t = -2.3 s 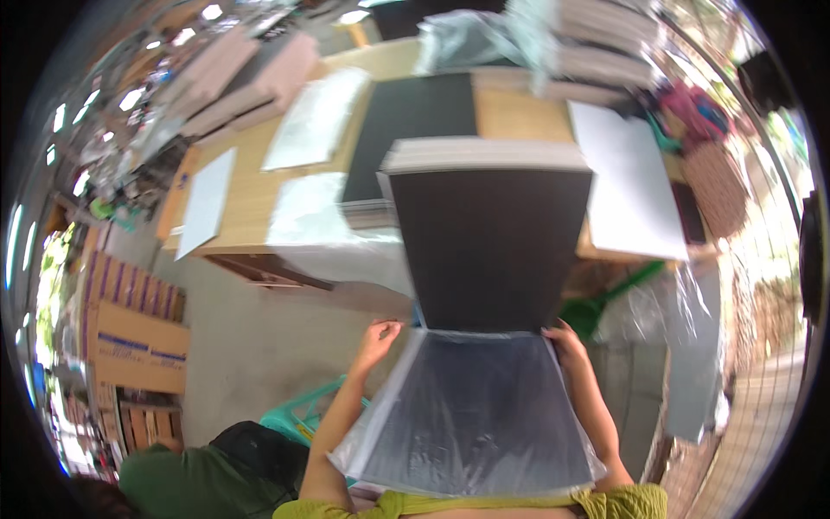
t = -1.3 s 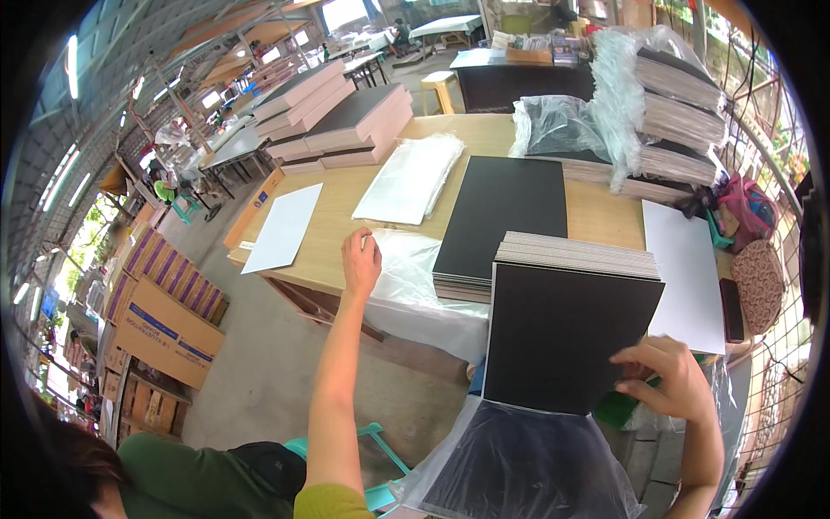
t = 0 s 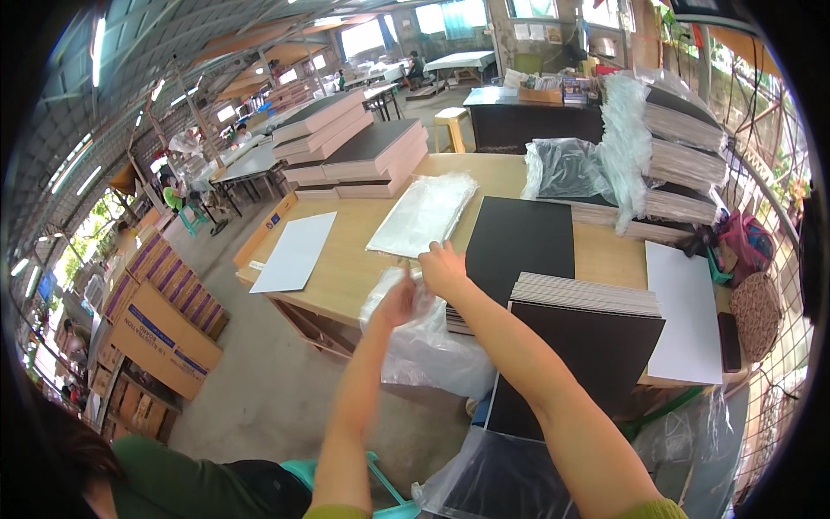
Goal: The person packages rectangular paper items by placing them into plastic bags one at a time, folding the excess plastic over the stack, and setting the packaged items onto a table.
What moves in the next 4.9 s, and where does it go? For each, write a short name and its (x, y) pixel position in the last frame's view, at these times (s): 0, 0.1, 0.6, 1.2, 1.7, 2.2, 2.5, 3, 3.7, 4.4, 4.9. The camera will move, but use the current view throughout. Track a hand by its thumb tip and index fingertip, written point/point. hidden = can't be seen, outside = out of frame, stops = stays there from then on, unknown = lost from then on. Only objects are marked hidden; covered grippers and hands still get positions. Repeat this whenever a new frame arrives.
clear plastic bag: (421, 331) (432, 345) (473, 422) (541, 397) (591, 386) (596, 374) (589, 408) (550, 482) (523, 508) (527, 510) (517, 508)
black and white board: (584, 357) (584, 357) (584, 357) (584, 357) (584, 357) (588, 400) (584, 412) (545, 480) (516, 506) (522, 509) (514, 507)
left hand: (417, 272)/(429, 283) (431, 311)/(431, 326) (365, 410)/(390, 392) (422, 334)/(447, 324) (500, 368)/(492, 358) (488, 367)/(504, 354) (496, 384)/(499, 394) (471, 435)/(465, 442) (473, 426)/(471, 428) (490, 430)/(486, 431) (476, 420)/(474, 417)
right hand: (431, 271)/(426, 266) (439, 280)/(430, 275) (572, 446)/(559, 450) (627, 424)/(595, 427) (642, 398)/(641, 402) (677, 365)/(676, 360) (661, 394)/(655, 399) (611, 469)/(604, 469) (588, 455)/(585, 450) (587, 449)/(592, 442) (585, 442)/(590, 433)

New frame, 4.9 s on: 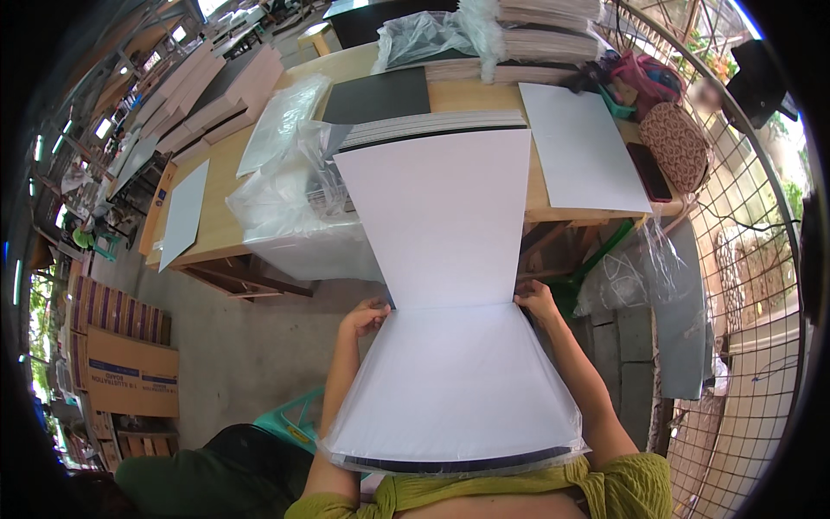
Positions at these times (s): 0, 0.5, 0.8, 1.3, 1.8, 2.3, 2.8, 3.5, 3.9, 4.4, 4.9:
clear plastic bag: (451, 387) (461, 386) (438, 391) (446, 354) stops
clear plastic bag: hidden hidden (279, 190) (331, 223) (305, 236) (322, 250) (308, 226) (325, 239) (300, 331) (432, 248) (410, 289)
black and white board: (451, 387) (460, 387) (442, 391) (446, 354) stops
left hand: (390, 305)/(390, 304) (395, 309)/(387, 312) (366, 300)/(349, 295) (346, 261)/(343, 254) (280, 239)/(257, 227) (262, 178)/(258, 183) (264, 186)/(253, 188) (280, 203)/(297, 215) (217, 324)/(235, 311) (263, 272)/(279, 208) (263, 277)/(296, 247)
right hand: (515, 298)/(518, 288) (520, 309)/(518, 305) (521, 299)/(524, 284) (556, 287)/(558, 276) (481, 220)/(468, 199) (272, 200)/(273, 191) (274, 177)/(271, 174) (281, 192)/(282, 183) (323, 307)/(319, 307) (541, 186)/(494, 230) (570, 258)/(551, 273)

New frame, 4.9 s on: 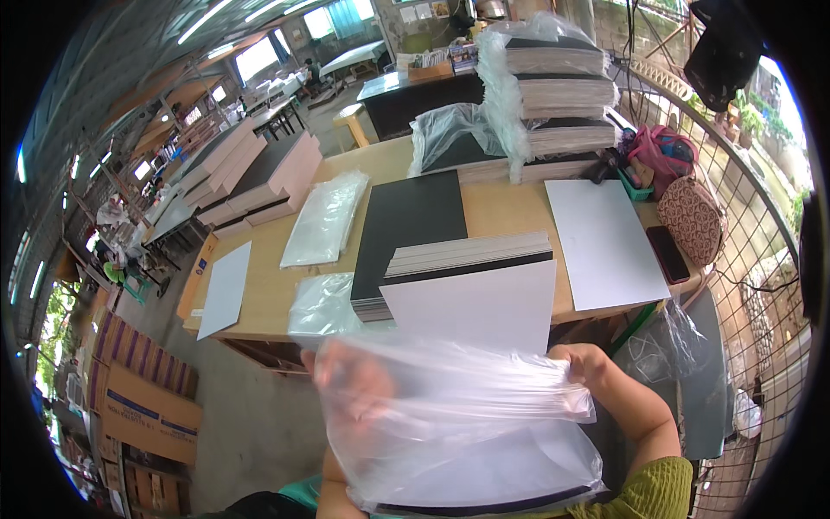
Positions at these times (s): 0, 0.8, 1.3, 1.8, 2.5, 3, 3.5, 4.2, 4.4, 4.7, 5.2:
clear plastic bag: (447, 396) (477, 336) (459, 311) (474, 379) (478, 475) (482, 475) (480, 472) (480, 480) (484, 476) (482, 478) (462, 448)
black and white board: (473, 318) (473, 318) (467, 348) (475, 389) (478, 475) (481, 475) (479, 472) (480, 481) (484, 476) (482, 478) (473, 449)
left hand: (328, 395)/(360, 379) (395, 349)/(393, 338) (383, 321)/(384, 322) (397, 373)/(406, 377) (423, 404)/(421, 411) (422, 402)/(422, 397) (419, 408)/(417, 401) (430, 407)/(418, 392) (419, 403)/(411, 391) (447, 442)/(457, 425) (361, 386)/(355, 381)
right hand: (585, 370)/(569, 382) (578, 320)/(589, 322) (560, 285)/(560, 289) (550, 363)/(541, 364) (553, 407)/(553, 406) (544, 395)/(545, 393) (552, 384)/(555, 383) (537, 397)/(549, 369) (570, 385)/(580, 367) (531, 427)/(522, 409) (591, 407)/(593, 403)

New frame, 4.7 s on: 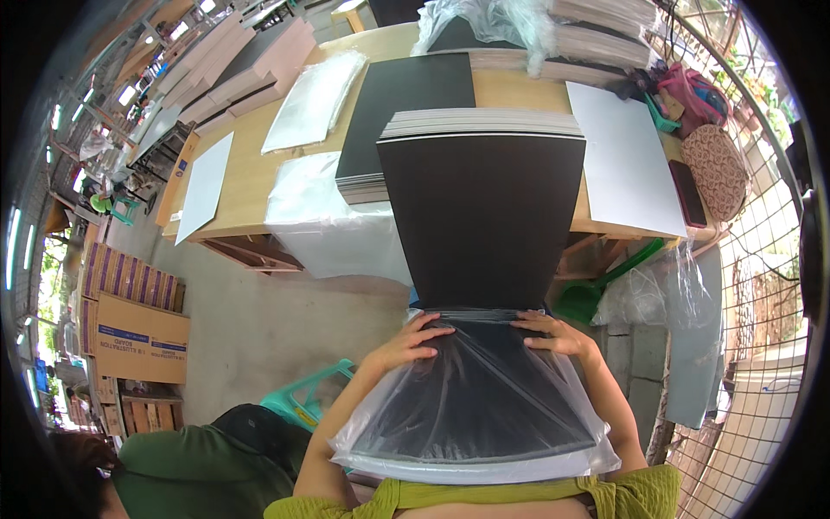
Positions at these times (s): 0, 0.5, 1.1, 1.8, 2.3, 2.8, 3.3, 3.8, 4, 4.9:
clear plastic bag: (469, 396) (442, 355) stops
clear plastic bag: hidden hidden (338, 203) (326, 203) (328, 202) (313, 204) (315, 202) (320, 200) (319, 202) (333, 192)
black and white board: (469, 396) (459, 359) stops
left hand: (435, 350)/(447, 332) (345, 280)/(338, 275) (294, 178)/(287, 170) (280, 174)/(274, 165) (276, 164)/(272, 163) (275, 151)/(273, 150) (281, 157)/(272, 156) (290, 155)/(277, 149) (293, 151)/(281, 147) (226, 286)/(260, 267)
right hand: (527, 344)/(519, 322) (586, 334)/(587, 330) (604, 283)/(600, 245) (410, 263)/(411, 230) (388, 212)/(391, 184) (362, 181)/(360, 155) (307, 140)/(301, 127) (299, 148)/(298, 133) (301, 141)/(299, 131) (399, 106)/(406, 168)

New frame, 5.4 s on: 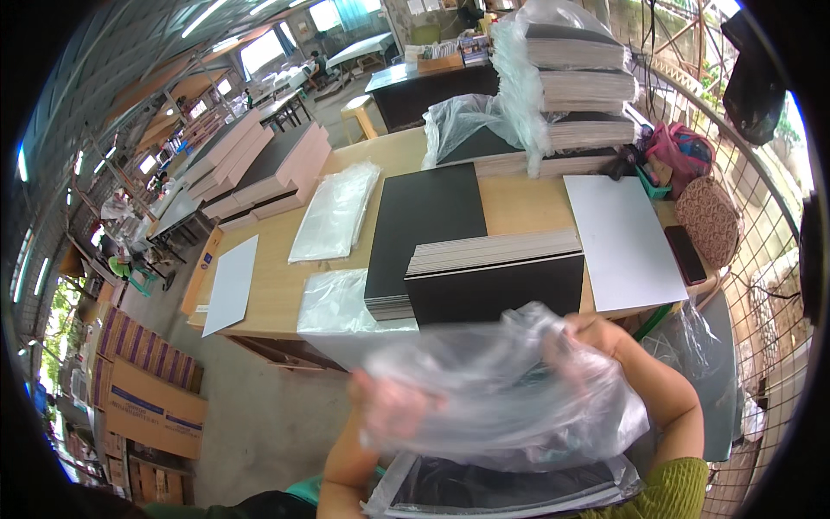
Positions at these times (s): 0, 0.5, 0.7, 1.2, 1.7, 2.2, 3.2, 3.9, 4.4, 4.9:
clear plastic bag: (499, 389) (497, 364) (518, 355) (501, 314) (489, 352) (519, 417) (499, 469) (501, 458) (499, 468) (504, 461)
black and white board: (493, 296) (493, 296) (493, 296) (493, 296) (493, 375) (516, 410) (496, 467) (499, 458) (498, 468) (503, 461)
left hand: (365, 376)/(398, 381) (355, 345)/(386, 336) (406, 363)/(422, 358) (404, 313)/(409, 277) (395, 358)/(408, 354) (425, 405)/(430, 404) (441, 407)/(441, 409) (446, 403)/(446, 406) (444, 403)/(446, 399) (445, 407)/(449, 408)
right hand: (583, 340)/(554, 363) (620, 378)/(601, 368) (622, 349)/(613, 341) (596, 295)/(591, 287) (603, 322)/(609, 322) (605, 394)/(607, 394) (572, 406)/(570, 400) (564, 403)/(564, 394) (563, 398)/(565, 389) (563, 395)/(566, 384)

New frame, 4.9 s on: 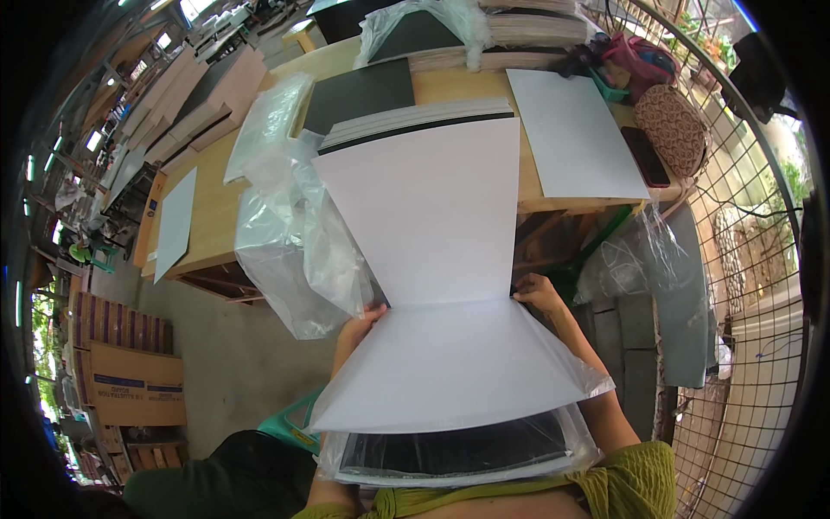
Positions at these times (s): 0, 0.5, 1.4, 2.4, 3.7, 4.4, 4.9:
clear plastic bag: (454, 370) (452, 369) (452, 382) (410, 347) stops
clear plastic bag: hidden hidden (278, 233) (278, 233) (292, 234) (292, 240) (347, 264)
black and white board: (454, 370) (452, 369) (453, 381) (410, 347) stops
left hand: (383, 311)/(389, 313) (385, 313)/(392, 311) (396, 353)/(400, 335) (256, 278)/(232, 273) (246, 185)/(234, 191) (247, 222)/(262, 223) (285, 346)/(302, 324)
right hand: (515, 297)/(517, 285) (514, 296)/(515, 286) (532, 317)/(513, 312) (534, 226)/(525, 204) (254, 185)/(256, 177) (241, 205)/(246, 198) (453, 181)/(409, 222)

